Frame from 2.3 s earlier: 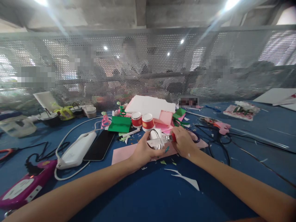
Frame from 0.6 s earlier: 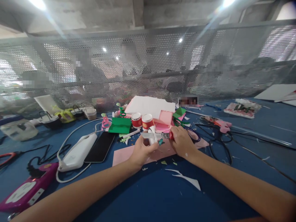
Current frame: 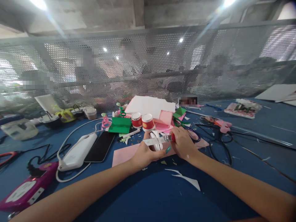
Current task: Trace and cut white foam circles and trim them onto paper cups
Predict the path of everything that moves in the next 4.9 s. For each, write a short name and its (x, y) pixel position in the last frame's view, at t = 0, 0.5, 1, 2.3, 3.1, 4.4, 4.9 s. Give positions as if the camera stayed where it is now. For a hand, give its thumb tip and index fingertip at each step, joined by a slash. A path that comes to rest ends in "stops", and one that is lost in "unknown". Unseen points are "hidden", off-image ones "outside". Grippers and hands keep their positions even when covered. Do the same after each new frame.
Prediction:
paper cup with white foam top and black bands: (155, 141) (157, 142) (162, 148) (157, 143) (156, 140) (162, 146) (158, 142)
red utility knife: (170, 138) (170, 138) (169, 132) (173, 139) (170, 136) (168, 132) (174, 130)
left hand: (169, 149)/(162, 133) (169, 150)/(162, 134) (171, 162)/(162, 139) (169, 154)/(160, 135) (166, 151)/(158, 133) (170, 160)/(161, 138) (169, 151)/(156, 134)

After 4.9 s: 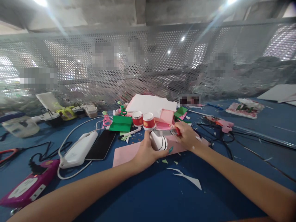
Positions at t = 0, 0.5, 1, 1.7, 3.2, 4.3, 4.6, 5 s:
red utility knife: (175, 129) (173, 136) (173, 136) (176, 132) (172, 136) (173, 136) (170, 137) (171, 138)
right hand: (173, 131)/(176, 133) (172, 135)/(172, 137) (171, 134)/(172, 138) (173, 133)/(176, 135) (172, 136)/(173, 138) (173, 135)/(174, 138) (171, 138)/(171, 139) (173, 137)/(171, 138)

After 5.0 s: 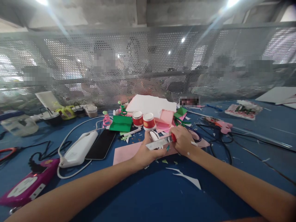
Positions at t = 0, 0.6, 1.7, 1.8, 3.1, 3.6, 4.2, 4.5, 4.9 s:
paper cup with white foam top and black bands: (155, 139) (155, 139) (160, 144) (160, 144) (159, 143) (160, 144) stops
red utility knife: (171, 138) (170, 137) (169, 139) (169, 139) (171, 138) (175, 131) (172, 140) stops
left hand: (168, 149)/(160, 135) (167, 149)/(160, 135) (168, 157)/(164, 141) (168, 157)/(163, 142) (172, 154)/(161, 136) (171, 154)/(161, 136) (171, 154)/(161, 137) (171, 155)/(162, 138) (170, 157)/(162, 140)
right hand: (173, 138)/(171, 138) (172, 136)/(170, 137) (170, 137)/(168, 139) (170, 137)/(169, 139) (172, 140)/(170, 140) (172, 134)/(176, 136) (172, 140)/(172, 140) (171, 140)/(170, 140) (172, 141)/(170, 140)

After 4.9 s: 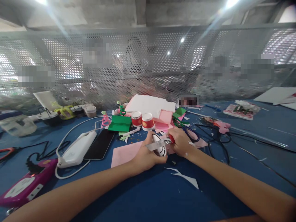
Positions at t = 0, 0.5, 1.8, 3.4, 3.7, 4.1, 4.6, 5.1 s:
paper cup with white foam top and black bands: (159, 146) (160, 147) (158, 140) (150, 135) (152, 136) (154, 136) stops
red utility knife: (169, 139) (170, 136) (184, 131) (188, 122) (190, 123) (183, 124) (179, 127) (182, 126)
left hand: (168, 157)/(161, 140) (167, 156)/(161, 139) (163, 149)/(155, 127) (157, 142)/(144, 126) (158, 143)/(146, 124) (162, 146)/(149, 124) (162, 147)/(151, 125) (162, 145)/(149, 125)
right hand: (170, 141)/(168, 140) (169, 137)/(171, 139) (177, 123)/(184, 128) (179, 124)/(183, 123) (180, 117)/(188, 122) (171, 126)/(172, 126) (165, 136)/(171, 134) (166, 132)/(179, 134)

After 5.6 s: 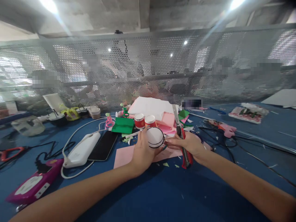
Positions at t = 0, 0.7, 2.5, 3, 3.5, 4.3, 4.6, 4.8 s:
paper cup with white foam top and black bands: (155, 138) (157, 138) (156, 141) (154, 140) (156, 140) (158, 143) (159, 144) (160, 145)
red utility knife: (181, 137) (182, 136) (175, 138) (173, 140) (175, 142) (174, 142) stops
left hand: (162, 145)/(150, 127) (164, 147)/(151, 127) (167, 152)/(158, 129) (167, 150)/(155, 124) (168, 154)/(158, 130) (168, 155)/(163, 131) unknown
right hand: (167, 140)/(182, 141) (167, 142)/(183, 141) (169, 143)/(175, 142) (177, 143)/(176, 141) (180, 143)/(178, 141) (180, 141)/(176, 140) stops

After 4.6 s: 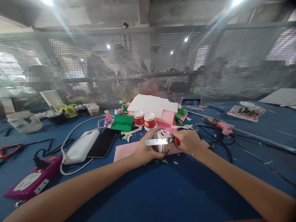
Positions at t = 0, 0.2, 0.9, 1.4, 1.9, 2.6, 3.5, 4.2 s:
paper cup with white foam top and black bands: (158, 142) (159, 143) (162, 147) (159, 142) (160, 144) (159, 142) (162, 145) (160, 142)

